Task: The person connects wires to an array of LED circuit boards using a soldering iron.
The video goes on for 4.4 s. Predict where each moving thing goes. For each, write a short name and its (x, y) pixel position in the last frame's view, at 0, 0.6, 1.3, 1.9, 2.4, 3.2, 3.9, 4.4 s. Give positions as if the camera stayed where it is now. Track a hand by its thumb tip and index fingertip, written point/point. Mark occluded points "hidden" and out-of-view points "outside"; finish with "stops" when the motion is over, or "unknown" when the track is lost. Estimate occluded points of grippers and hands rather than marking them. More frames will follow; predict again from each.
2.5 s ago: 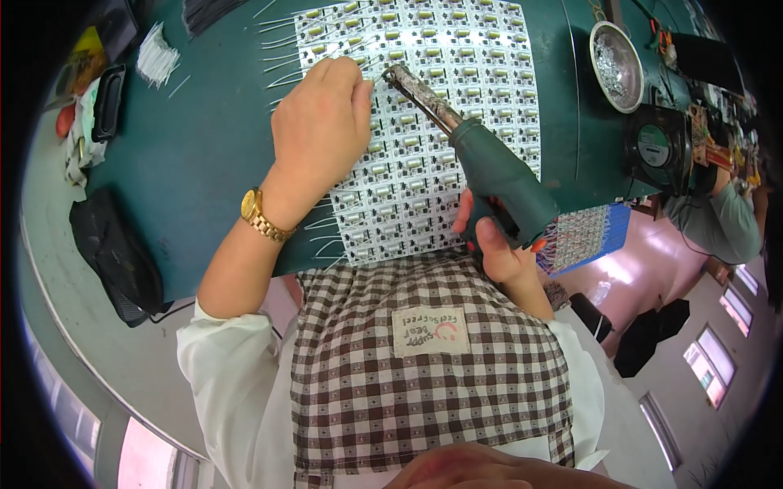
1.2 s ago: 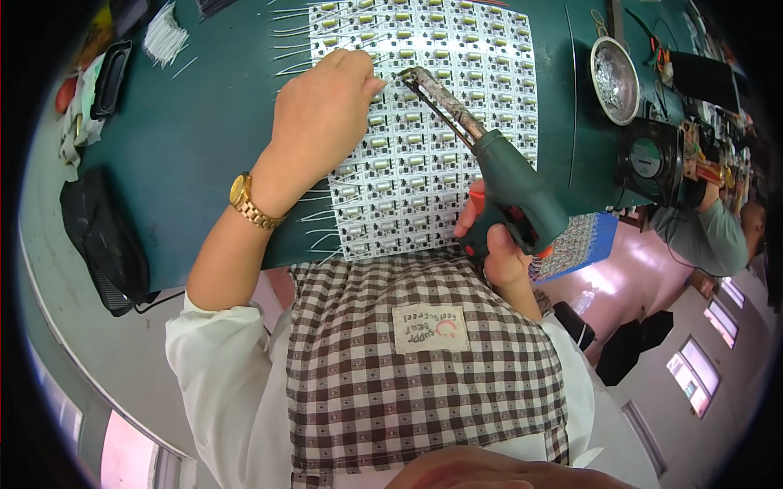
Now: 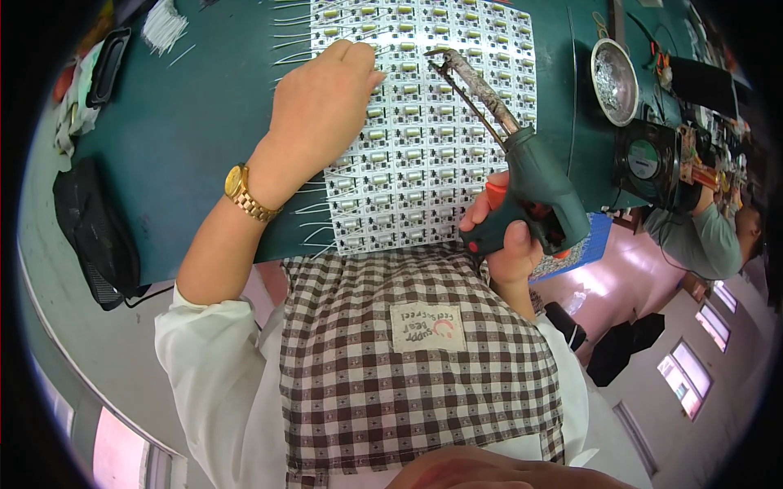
green soldering gun: (531, 171) (529, 188) (496, 180) (498, 193) (482, 184) (484, 182) (500, 191) (485, 186)
left hand: (378, 78)/(359, 71) (345, 53)/(334, 59) (358, 76)/(337, 85) (381, 91)/(360, 94) stops
right hand: (515, 226)/(494, 174) (482, 239)/(489, 191) (459, 234)/(466, 187) (452, 247)/(459, 198) (446, 239)/(453, 201) (448, 239)/(450, 231) (471, 251)/(466, 207) (464, 249)/(452, 217)

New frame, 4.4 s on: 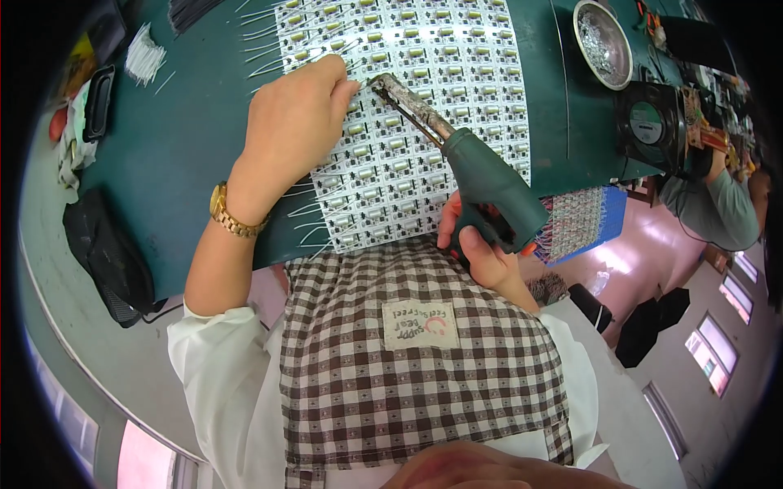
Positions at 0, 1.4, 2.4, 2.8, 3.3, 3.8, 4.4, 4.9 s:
green soldering gun: (476, 167) (508, 188) (487, 207) (484, 189) (481, 177) (486, 173) (499, 194) (481, 182)
right hand: (458, 235)/(446, 204) (467, 234)/(471, 191) (449, 249)/(450, 211) (450, 239)/(448, 206) (458, 230)/(451, 214) (466, 226)/(455, 214) (475, 246)/(462, 201) (449, 237)/(448, 205)

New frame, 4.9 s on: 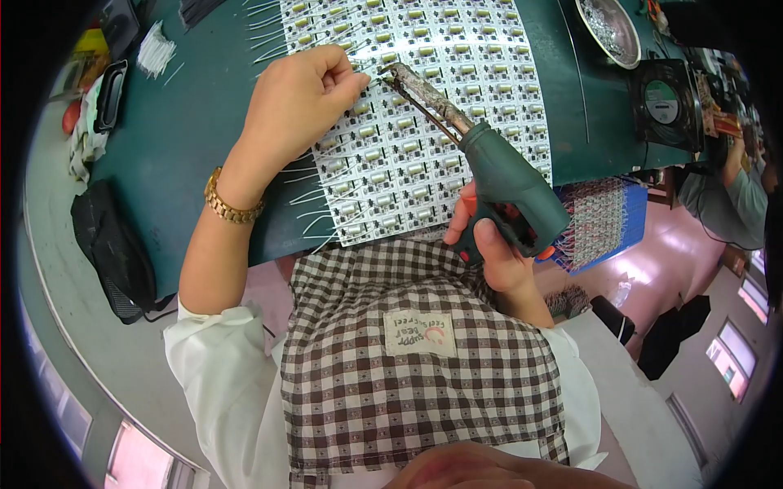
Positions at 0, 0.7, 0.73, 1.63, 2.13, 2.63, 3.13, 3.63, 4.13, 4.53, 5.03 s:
green soldering gun: (498, 163) (488, 175) (488, 174) (481, 171) (488, 171) (486, 170) (492, 169) (523, 183) (531, 177) (522, 210) (499, 206)
left hand: (361, 82)/(337, 90) (361, 85)/(335, 91) (361, 85)/(335, 91) (358, 88)/(337, 93) (363, 87)/(340, 92) (363, 87)/(340, 92) (363, 86)/(341, 92) (363, 84)/(340, 92) (304, 1)/(313, 14) (376, 95)/(377, 92) (352, 103)/(348, 102)
right hand: (466, 225)/(464, 190) (464, 239)/(457, 198) (464, 238)/(457, 198) (456, 243)/(457, 220) (466, 235)/(465, 197) (457, 234)/(460, 213) (457, 235)/(461, 212) (487, 235)/(488, 193) (498, 223)/(499, 181) (484, 247)/(483, 219) (466, 254)/(461, 232)

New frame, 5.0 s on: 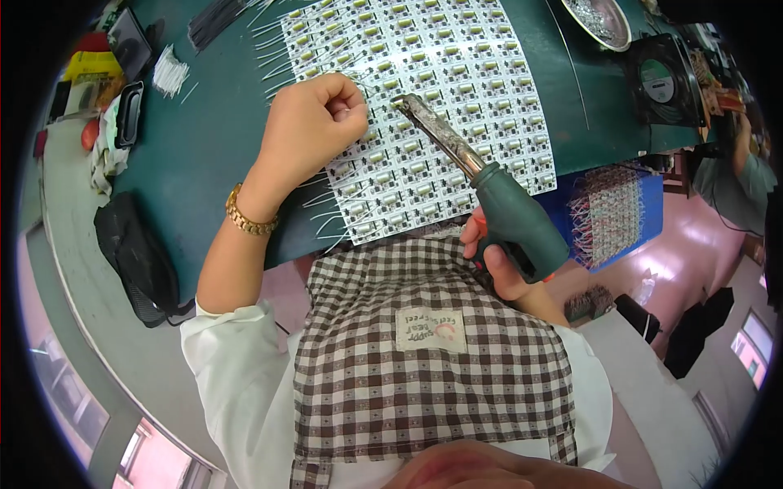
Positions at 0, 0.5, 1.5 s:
green soldering gun: (505, 200) (493, 182) (514, 195)

